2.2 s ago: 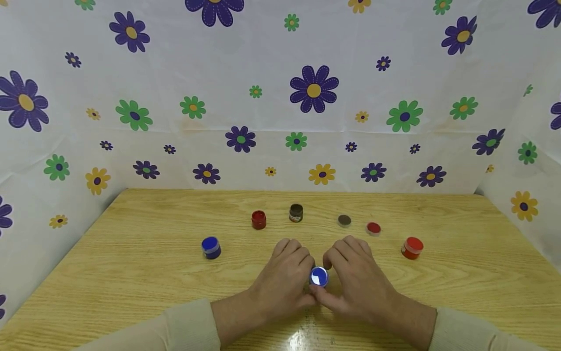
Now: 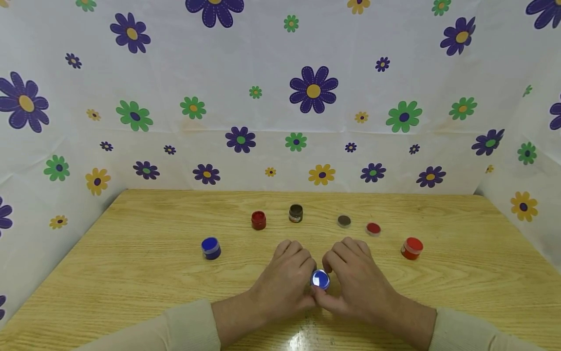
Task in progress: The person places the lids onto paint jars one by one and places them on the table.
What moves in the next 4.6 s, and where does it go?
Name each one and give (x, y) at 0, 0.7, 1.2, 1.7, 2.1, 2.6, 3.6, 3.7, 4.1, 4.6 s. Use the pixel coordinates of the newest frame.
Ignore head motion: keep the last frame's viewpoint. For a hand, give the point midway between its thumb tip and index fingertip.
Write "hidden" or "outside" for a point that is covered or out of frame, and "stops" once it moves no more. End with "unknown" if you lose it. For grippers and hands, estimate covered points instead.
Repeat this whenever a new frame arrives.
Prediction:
light blue paint jar with lid: (321, 281) (320, 279) (320, 280) (318, 278) (320, 279) (321, 280) (322, 289) (322, 289) (323, 290) (342, 287)
left hand: (306, 278) (307, 278) (306, 278) (307, 277) (308, 278) (308, 278) (309, 292) (309, 293) (310, 292) (297, 281)
right hand: (309, 273) (307, 272) (309, 272) (305, 271) (307, 273) (309, 274) (311, 282) (312, 282) (311, 283) (328, 282)

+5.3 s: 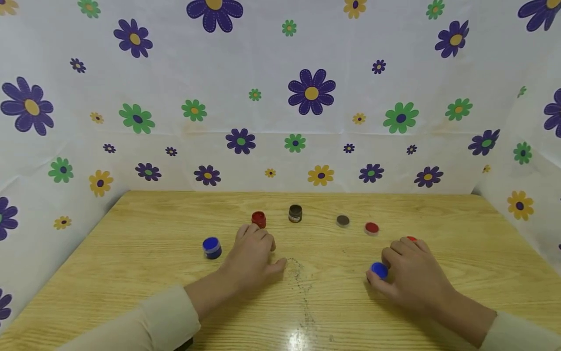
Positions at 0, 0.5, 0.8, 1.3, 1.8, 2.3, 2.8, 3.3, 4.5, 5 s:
light blue paint jar with lid: (379, 272) (386, 266) (390, 261) (396, 248) hidden hidden hidden (404, 241) stops
dark red paint jar: (259, 219) (259, 219) (259, 219) (259, 219) (259, 219) (259, 219) (261, 225) (273, 252) (301, 287) (311, 285)
dark red jar lid: (372, 228) (372, 228) (372, 228) (372, 228) (372, 228) (371, 227) (370, 234) (362, 255) (335, 276) (329, 276)
left hand: (270, 252) (255, 237) (247, 231) (245, 230) (248, 226) (250, 225) (252, 230) (262, 253) (290, 285) (296, 283)
right hand: (363, 268) (370, 261) (373, 253) (378, 239) (370, 225) (360, 227) (357, 234) (348, 254) (323, 273) (316, 271)

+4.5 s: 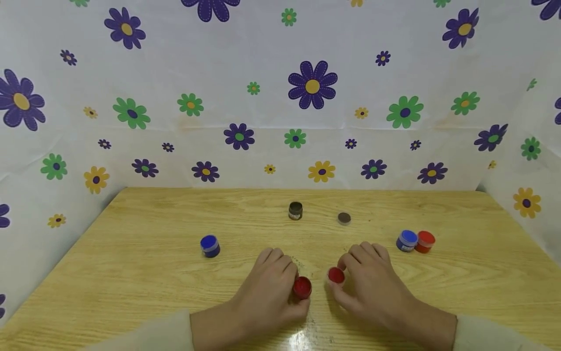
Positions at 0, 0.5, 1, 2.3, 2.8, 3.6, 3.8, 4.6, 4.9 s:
dark red paint jar: (302, 288) (311, 286) stops
dark red jar lid: (336, 276) (330, 277) (320, 283) stops
left hand: (290, 285) (296, 282) (298, 283) stops
right hand: (324, 272) (316, 271) (308, 277) stops

